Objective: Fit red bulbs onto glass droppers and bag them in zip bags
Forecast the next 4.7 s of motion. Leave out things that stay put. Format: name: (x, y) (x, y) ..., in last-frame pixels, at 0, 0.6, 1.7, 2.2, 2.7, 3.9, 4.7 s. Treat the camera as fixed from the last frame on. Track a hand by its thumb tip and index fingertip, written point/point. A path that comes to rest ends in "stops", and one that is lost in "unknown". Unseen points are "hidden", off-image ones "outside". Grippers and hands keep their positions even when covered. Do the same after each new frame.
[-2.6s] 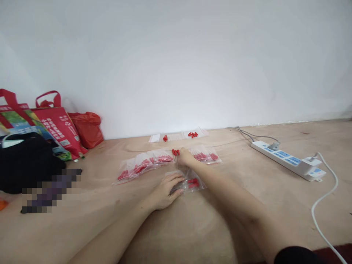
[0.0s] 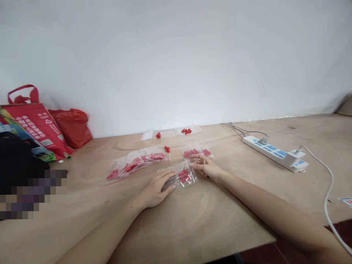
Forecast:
glass dropper with red bulb: (169, 153) (169, 153) hidden (188, 149) (200, 156) (198, 161) (187, 171)
left hand: (174, 186)/(177, 175) (174, 185)/(173, 182) (174, 188)/(177, 179) (173, 187)/(177, 178) (174, 187)/(177, 178) (174, 187)/(177, 176) (173, 186)/(177, 175)

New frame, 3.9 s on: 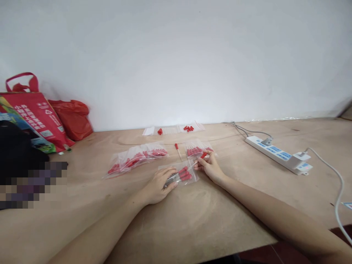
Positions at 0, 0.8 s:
glass dropper with red bulb: (201, 158) (190, 168)
right hand: (198, 157)/(204, 154) (193, 169)/(194, 169)

